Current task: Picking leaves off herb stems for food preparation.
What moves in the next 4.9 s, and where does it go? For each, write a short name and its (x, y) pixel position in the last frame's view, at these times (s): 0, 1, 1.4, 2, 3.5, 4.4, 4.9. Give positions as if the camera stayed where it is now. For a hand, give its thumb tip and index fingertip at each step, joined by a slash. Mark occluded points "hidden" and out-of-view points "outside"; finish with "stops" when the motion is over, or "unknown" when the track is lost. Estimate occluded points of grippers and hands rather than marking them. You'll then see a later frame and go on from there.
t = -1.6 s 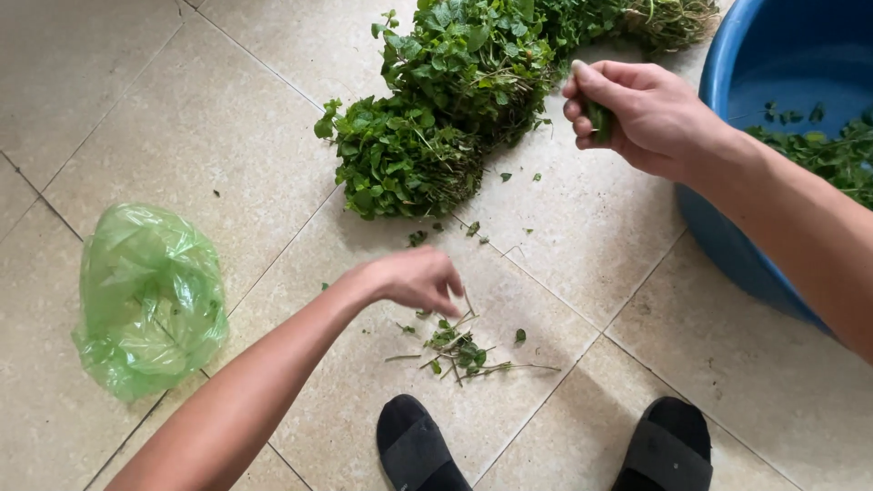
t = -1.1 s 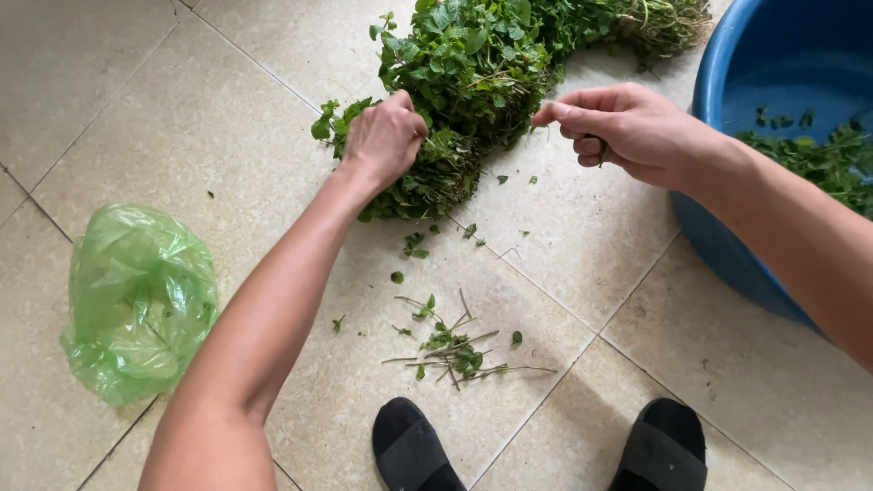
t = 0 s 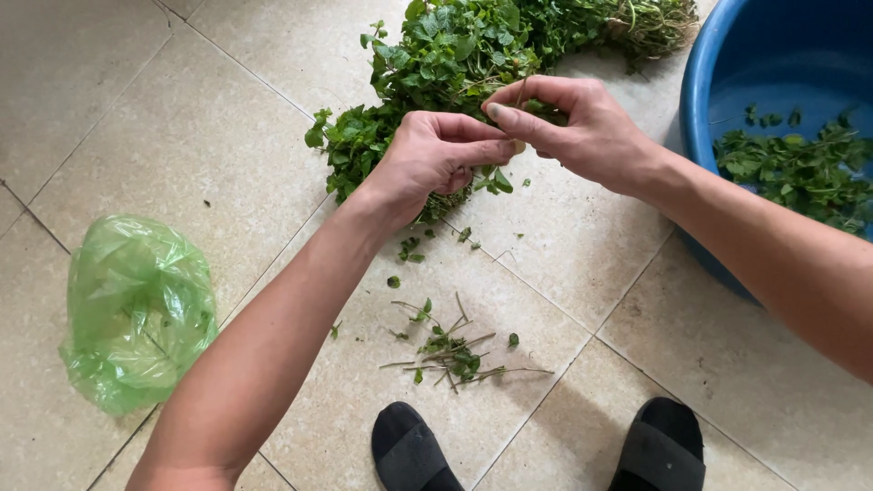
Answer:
handful of herb leaves: (548, 115) (547, 162) (558, 147) (566, 165) (518, 88) (527, 106) (539, 124)
herb sprig: (505, 153) (495, 126) (483, 261) hidden hidden hidden hidden
herb sprig: hidden hidden hidden hidden (439, 133) (444, 107) (480, 107)
left hand: (507, 149)/(510, 144) (480, 120)/(485, 114) (474, 264)/(476, 262) (407, 166)/(409, 158) (430, 106)/(440, 95) (430, 91)/(432, 90) (461, 104)/(466, 101)
right hand: (502, 114)/(489, 99) (500, 123)/(486, 143) (529, 113)/(524, 134) (524, 129)/(512, 150) (470, 72)/(455, 59) (477, 106)/(465, 97) (493, 102)/(488, 122)

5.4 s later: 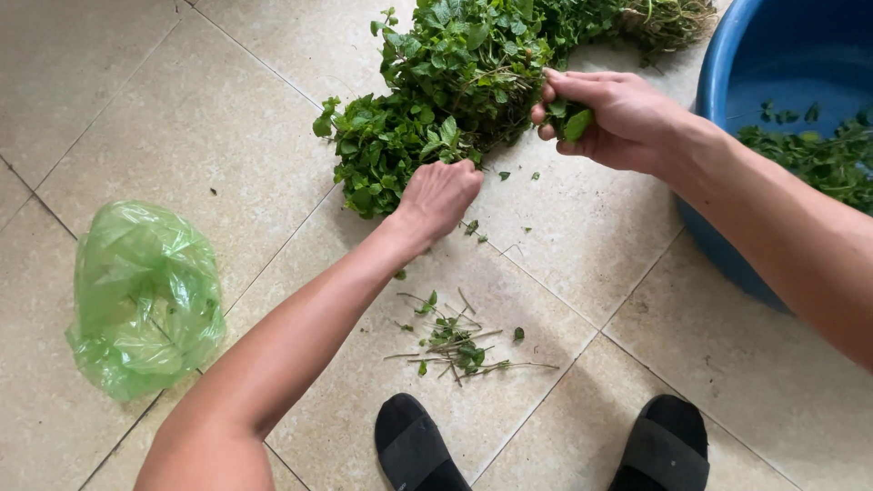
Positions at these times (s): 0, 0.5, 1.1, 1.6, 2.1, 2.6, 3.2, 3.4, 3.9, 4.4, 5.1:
handful of herb leaves: (569, 119) (573, 140) (561, 124) (587, 119) (557, 154) (537, 160) (566, 132) (570, 140) (570, 146) (541, 118) (542, 102)
herb sprig: (447, 142) (479, 114) (508, 142) (477, 134) (485, 125) (491, 132) hidden hidden hidden hidden hidden
herb sprig: hidden hidden hidden hidden hidden hidden hidden hidden (403, 87) (475, 102) (485, 88)
left hand: (449, 180)/(455, 192) (458, 124)/(459, 125) (503, 127)/(504, 122) (474, 126)/(473, 123) (487, 101)/(469, 71) (479, 127)/(479, 116) (422, 172)/(432, 166) (433, 154)/(440, 145) (390, 57)/(385, 60) (463, 76)/(453, 73) (444, 65)/(438, 63)
right hand: (556, 71)/(551, 98) (539, 86)/(539, 116) (512, 106)/(498, 107) (537, 135)/(537, 144) (494, 124)/(501, 155) (494, 123)/(493, 140) (541, 88)/(539, 111) (534, 101)/(515, 116) (528, 113)/(508, 125) (486, 107)/(483, 114) (516, 99)/(513, 114)

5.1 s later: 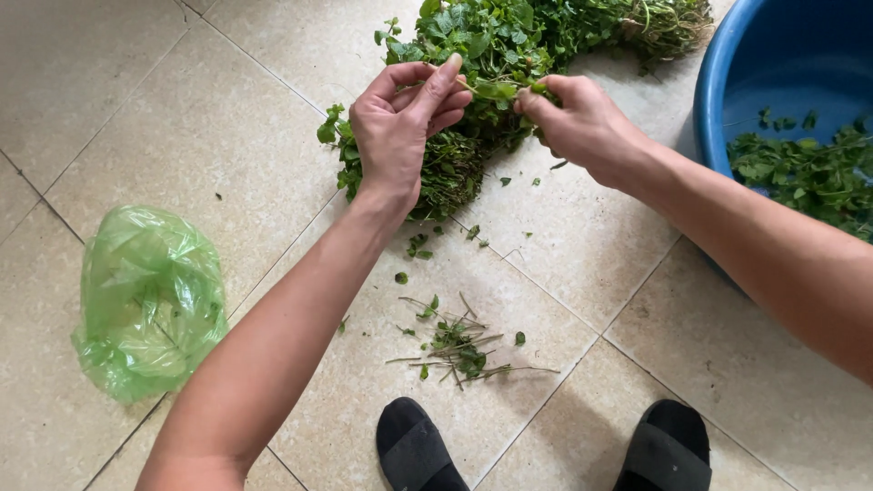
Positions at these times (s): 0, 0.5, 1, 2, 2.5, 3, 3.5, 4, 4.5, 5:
handful of herb leaves: (543, 106) (541, 114) (571, 135) (563, 147) (548, 128) (549, 129) (570, 126) (558, 116) (537, 229) (543, 142)
herb sprig: hidden hidden hidden (443, 117) (476, 122) (484, 118) (492, 115) (491, 117) (465, 118) (493, 131)
left hand: (447, 70)/(441, 68) (479, 86)/(470, 88) (446, 298)/(442, 293) (431, 88)/(428, 91) (461, 93)/(461, 92) (465, 90)/(466, 92) (478, 90)/(473, 87) (473, 90)/(469, 85) (445, 87)/(441, 89) (472, 102)/(470, 101)
right hand: (518, 104)/(515, 118) (499, 111)/(494, 120) (553, 83)/(549, 109) (517, 115)/(510, 136) (504, 133)/(494, 122) (505, 128)/(504, 133) (523, 93)/(506, 107) (512, 121)/(512, 119) (519, 267)/(493, 251) (499, 126)/(498, 134)

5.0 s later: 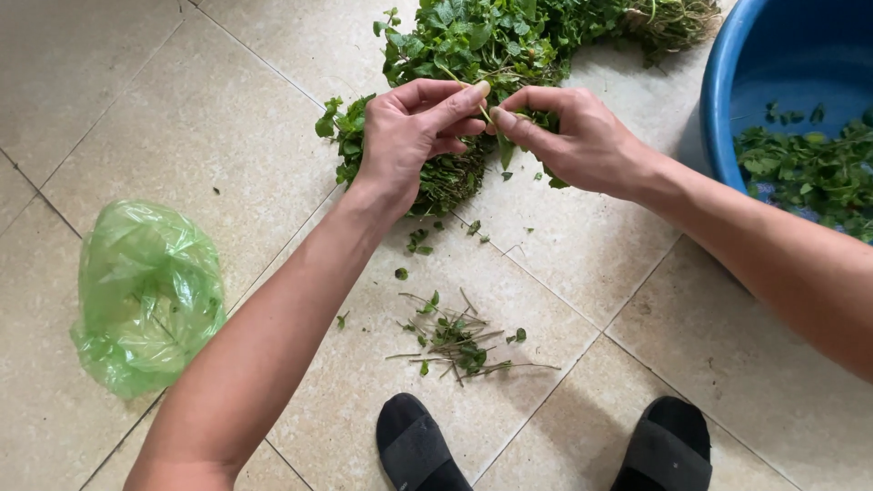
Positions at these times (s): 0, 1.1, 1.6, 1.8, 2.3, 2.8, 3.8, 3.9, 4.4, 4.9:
handful of herb leaves: (546, 134) (578, 147) (576, 145) (577, 146) (543, 145) (556, 142) (565, 139) (571, 153) (564, 156) (571, 132)
long herb sprig: hidden hidden (402, 119) (424, 129) (499, 154) (521, 143) (498, 140) (490, 137) (504, 115) (488, 103)
left hand: (472, 92)/(470, 91) (460, 168)/(463, 163) (369, 2)/(372, 7) (394, 8)/(394, 12) (456, 41)/(457, 49) (489, 68)/(488, 55) (459, 52)/(461, 48) (450, 49)/(451, 47) (490, 97)/(495, 79) (479, 82)/(479, 71)
right hand: (500, 118)/(499, 126) (541, 105)/(543, 125) (535, 113)/(536, 132) (525, 97)/(532, 125) (492, 112)/(487, 120) (511, 102)/(509, 115) (517, 98)/(503, 96) (516, 133)/(498, 129) (513, 116)/(506, 135) (535, 83)/(527, 93)

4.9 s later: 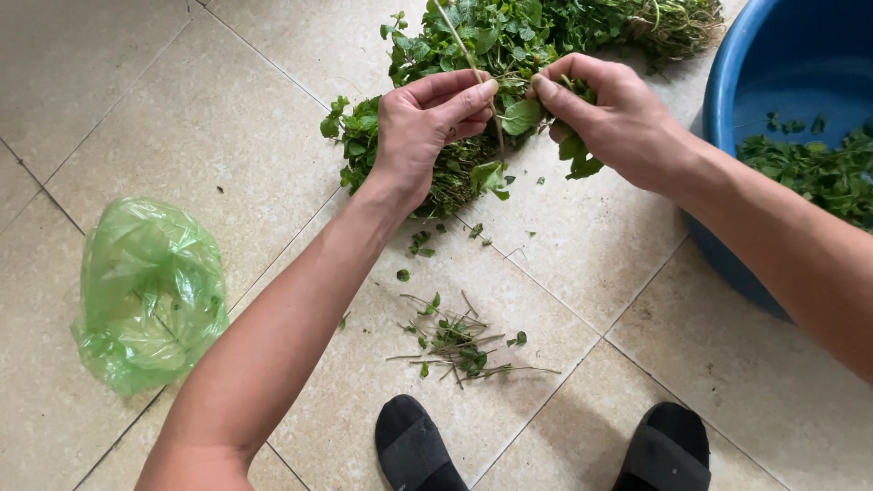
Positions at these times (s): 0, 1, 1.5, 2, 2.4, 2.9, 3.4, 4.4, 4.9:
handful of herb leaves: (574, 139) (568, 159) (589, 134) (590, 152) (580, 164) (562, 177) (573, 162) (574, 158) (567, 166)
long herb sprig: (492, 109) (490, 81) (483, 302) hidden hidden hidden hidden hidden hidden
herb sprig: hidden hidden hidden hidden (446, 166) (491, 148) hidden hidden hidden
herb sprig: hidden hidden hidden hidden hidden hidden hidden (467, 130) (499, 122)
left hand: (484, 88)/(485, 78) (471, 73)/(472, 60) (449, 336)/(459, 327) (423, 214)/(409, 219) (436, 163)/(429, 168) (476, 148)/(469, 159) (420, 323)/(438, 289) (431, 77)/(436, 76) (470, 81)/(482, 73)
right hand: (539, 90)/(531, 101) (517, 115)/(503, 128) (572, 86)/(563, 106) (546, 111)/(543, 136) (537, 132)/(524, 146) (502, 154)/(493, 163) (526, 118)/(527, 147) (517, 121)/(522, 140) (510, 114)/(504, 135)

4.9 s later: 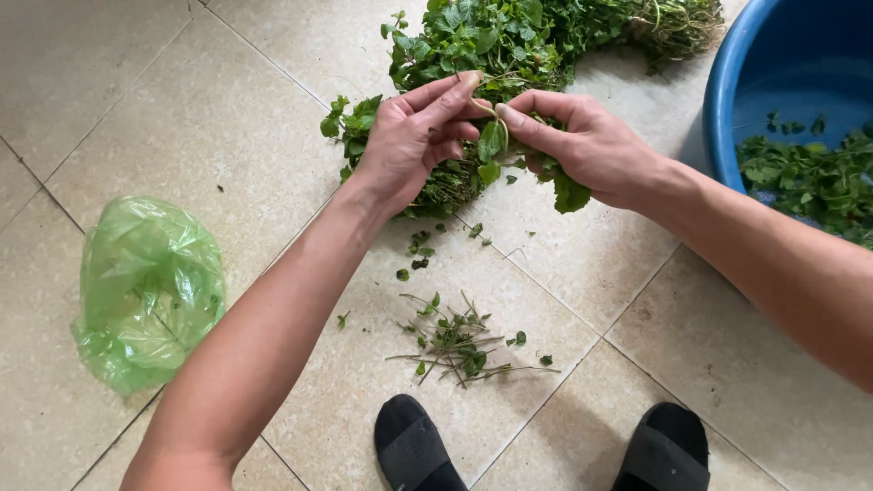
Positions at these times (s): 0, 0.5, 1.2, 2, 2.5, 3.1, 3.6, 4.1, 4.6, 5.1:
handful of herb leaves: (562, 172) (573, 154) (557, 161) (569, 163) (578, 169) (567, 164) (557, 168) (566, 156) (567, 167) (574, 164)
herb sprig: (494, 128) (494, 138) (500, 126) (463, 224) hidden hidden hidden hidden hidden hidden
herb sprig: hidden hidden hidden hidden hidden (473, 129) (505, 133) (483, 120) (483, 129) (466, 128)
left hand: (465, 87)/(477, 80) (477, 101)/(466, 79) (478, 93)/(477, 79) (476, 203)/(480, 199) (451, 155)/(448, 144) (457, 105)/(456, 114) (500, 105)/(501, 112) (466, 89)/(466, 99) (462, 90)/(460, 99) (440, 90)/(439, 99)
right hand: (505, 121)/(499, 142) (531, 86)/(526, 125) (518, 104)/(517, 127) (533, 115)/(528, 142) (532, 127)/(528, 151) (522, 121)/(506, 124) (510, 128)/(512, 141) (526, 95)/(506, 100) (505, 129)/(510, 122) (525, 118)/(523, 120)

